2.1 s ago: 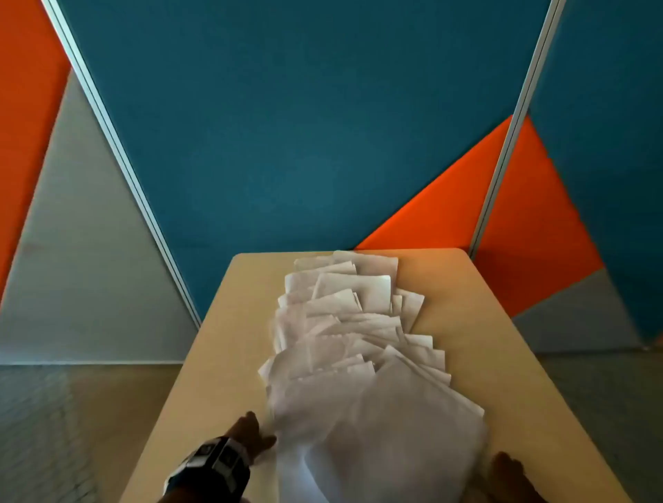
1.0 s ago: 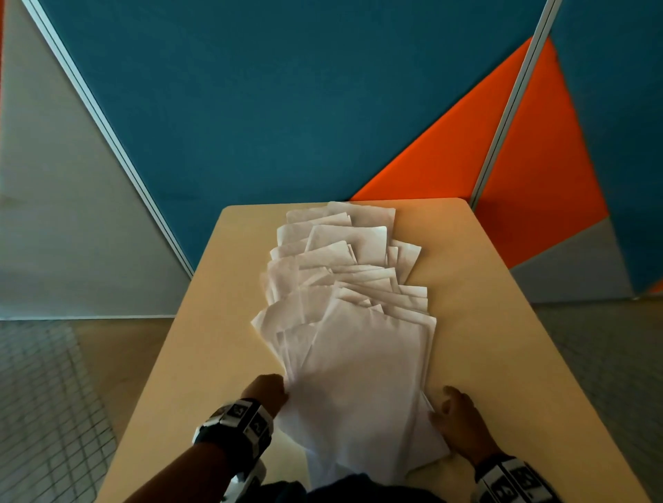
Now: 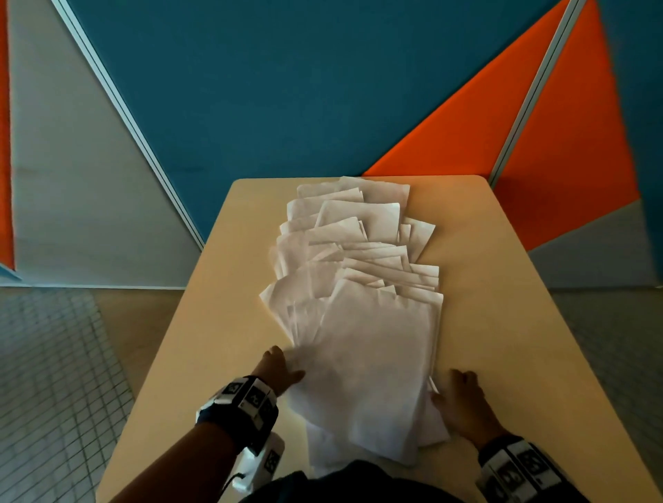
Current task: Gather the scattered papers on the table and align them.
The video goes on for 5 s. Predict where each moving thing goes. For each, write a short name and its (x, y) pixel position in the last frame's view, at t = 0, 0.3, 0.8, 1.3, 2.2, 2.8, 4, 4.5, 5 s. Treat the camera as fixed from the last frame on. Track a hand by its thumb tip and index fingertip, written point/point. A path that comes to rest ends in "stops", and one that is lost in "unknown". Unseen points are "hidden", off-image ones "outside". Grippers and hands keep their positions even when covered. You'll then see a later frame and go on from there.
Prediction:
stack of white paper sheets: (360, 311) (360, 306) (365, 310) (363, 311) (364, 303) (362, 296) (343, 293) (353, 296) (353, 298)
left hand: (304, 367)/(277, 350) (321, 358)/(300, 335) (326, 366)/(310, 374) (323, 401)/(296, 388) (323, 433)/(298, 379) (301, 337)/(270, 335) (294, 292)/(274, 289) (311, 329)/(291, 315) (330, 387)/(282, 335)
right hand: (429, 393)/(446, 383) (406, 367)/(422, 345) (428, 395)/(434, 371) (414, 413)/(427, 397) (418, 439)/(424, 392) (432, 353)/(442, 347) (399, 306)/(414, 294) (410, 330)/(415, 330) (421, 338)/(418, 346)

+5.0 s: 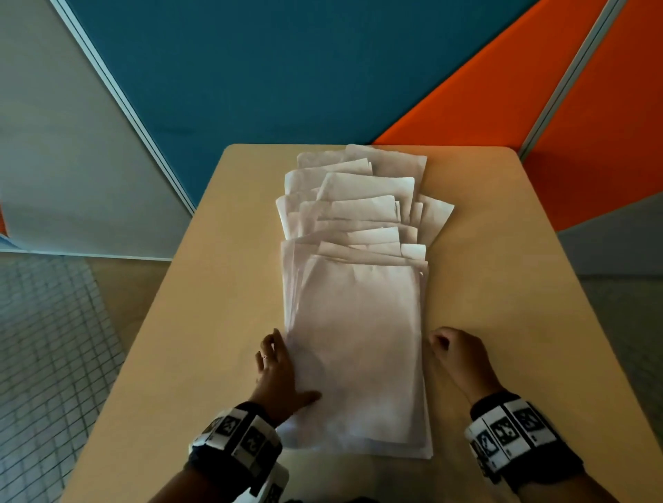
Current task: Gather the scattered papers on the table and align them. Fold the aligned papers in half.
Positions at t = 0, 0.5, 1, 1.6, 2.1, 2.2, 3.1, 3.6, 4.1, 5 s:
stack of white paper sheets: (355, 290) (357, 293) (357, 292) (354, 282) (356, 267) (357, 267) (361, 251) (359, 256) (356, 274) (357, 288)
left hand: (324, 392)/(272, 330) (310, 375)/(265, 341) (312, 314)/(284, 310) (316, 274)/(293, 274) (304, 237)/(294, 246) (306, 232)/(298, 246) (320, 204)/(308, 205) (315, 223)/(299, 224) (298, 255)/(292, 262) (311, 343)/(285, 309)
right hand: (432, 341)/(427, 349) (425, 366)/(431, 355) (407, 334)/(425, 324) (394, 286)/(414, 284) (405, 252)/(412, 259) (399, 250)/(406, 253) (396, 216)/(411, 205) (407, 237)/(413, 241) (400, 283)/(417, 280) (391, 348)/(415, 319)

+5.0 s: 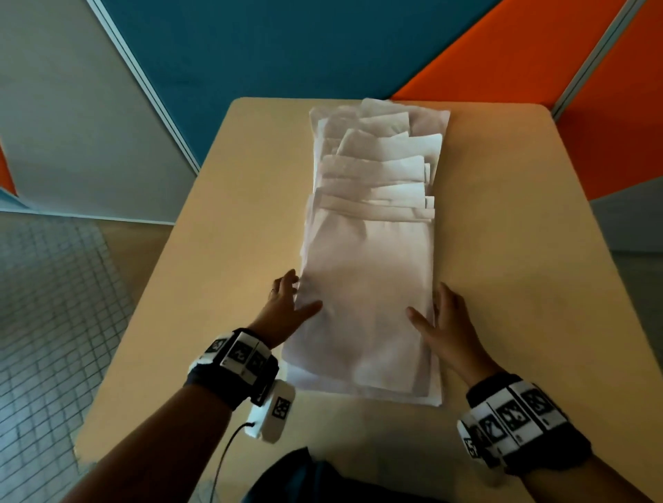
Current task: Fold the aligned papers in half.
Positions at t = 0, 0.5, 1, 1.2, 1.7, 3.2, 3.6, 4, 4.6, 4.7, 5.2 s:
stack of white paper sheets: (370, 249) (373, 238) (369, 218) (369, 216) (367, 212) (369, 201) (370, 213) (369, 257) (366, 253) (364, 247) (364, 228)
left hand: (320, 303)/(294, 269) (316, 371)/(313, 289) (326, 330)/(298, 252) (327, 303)/(300, 238) (326, 314)/(316, 229) (322, 184)/(306, 183) (323, 206)/(313, 205) (319, 254)/(300, 241) (315, 378)/(325, 291) (317, 361)/(325, 288) (317, 322)/(318, 269)
right hand: (403, 311)/(429, 283) (414, 394)/(403, 327) (405, 341)/(412, 272) (409, 306)/(414, 256) (403, 317)/(410, 243) (410, 190)/(430, 195) (408, 203)/(412, 209) (412, 253)/(422, 257) (410, 392)/(394, 322) (411, 382)/(391, 323) (412, 342)/(402, 300)

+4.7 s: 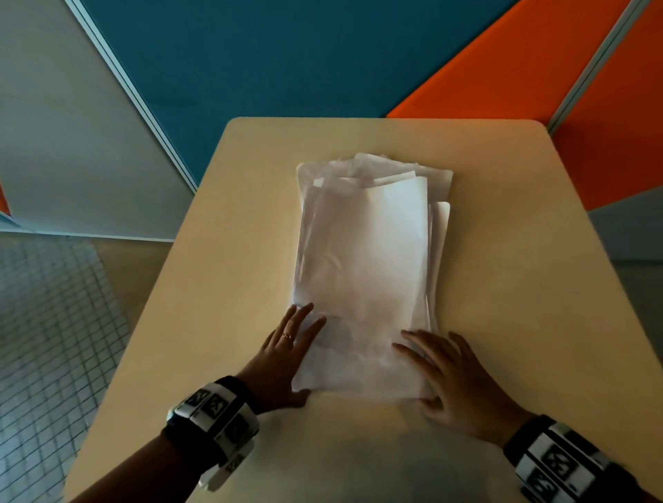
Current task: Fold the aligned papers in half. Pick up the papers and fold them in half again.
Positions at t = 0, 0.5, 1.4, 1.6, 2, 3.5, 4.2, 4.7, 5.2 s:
stack of white paper sheets: (366, 272) (364, 252) (368, 239) (368, 239) (369, 243) (372, 240) (381, 157) (387, 233) (366, 278)
left hand: (319, 393)/(326, 316) (318, 351)/(319, 295) (305, 232)/(279, 222) (336, 216)/(314, 232) (309, 200)/(290, 209) (328, 228)/(322, 213) (307, 244)/(304, 219) (308, 262)/(295, 231) (293, 259)/(285, 233)
right hand: (418, 414)/(395, 350) (418, 371)/(405, 325) (430, 236)/(450, 236) (409, 228)/(432, 232) (427, 201)/(444, 212) (408, 235)/(416, 221) (432, 256)/(436, 247) (437, 293)/(454, 266) (438, 301)/(451, 283)

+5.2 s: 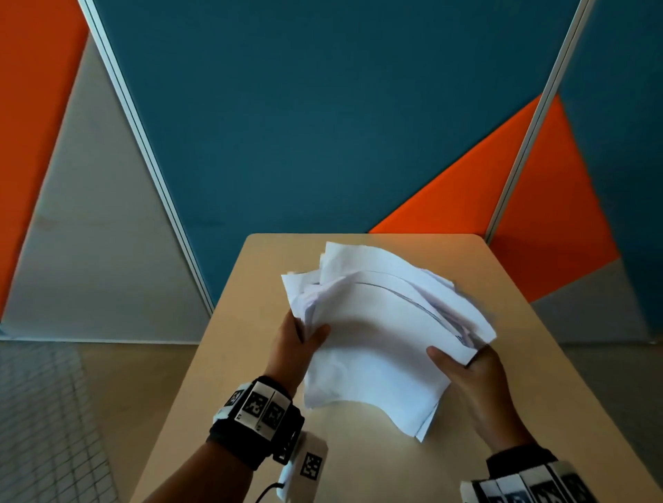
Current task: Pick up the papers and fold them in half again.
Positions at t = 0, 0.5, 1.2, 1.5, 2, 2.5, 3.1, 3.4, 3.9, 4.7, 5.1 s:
left hand: (336, 324)/(323, 310) (338, 317)/(319, 295) (350, 293)/(323, 250) (323, 267)/(329, 280) (315, 268)/(311, 252) (352, 305)/(345, 259) (337, 300)/(352, 282) (350, 311)/(311, 256) (354, 305)/(339, 283) (355, 286)/(340, 291) (359, 297)/(339, 286)
right hand: (430, 350)/(436, 339) (425, 355)/(438, 326) (435, 339)/(488, 305) (446, 332)/(469, 301) (447, 328)/(458, 301) (449, 329)/(454, 296) (447, 327)/(437, 301) (435, 322)/(460, 294) (430, 333)/(443, 298) (439, 320)/(433, 291) (436, 317)/(429, 289)

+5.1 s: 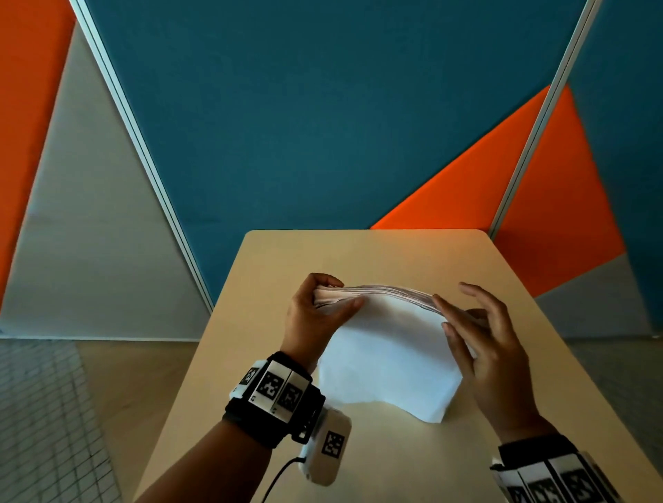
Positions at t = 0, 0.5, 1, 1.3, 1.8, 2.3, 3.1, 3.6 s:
stack of white paper sheets: (392, 351) (398, 352) (400, 343) (396, 357) (394, 366) (397, 364) (381, 336) (388, 334)
left hand: (364, 302)/(342, 290) (363, 327)/(358, 305) (362, 324)/(350, 295) (359, 349)/(352, 321) (340, 364)/(346, 332) (342, 364)/(343, 336) (344, 319)/(332, 324) (337, 373)/(333, 367)
right hand: (445, 323)/(437, 293) (441, 344)/(436, 313) (444, 344)/(448, 310) (439, 352)/(438, 326) (429, 370)/(429, 334) (435, 375)/(423, 351) (426, 397)/(421, 386) (433, 380)/(427, 375)

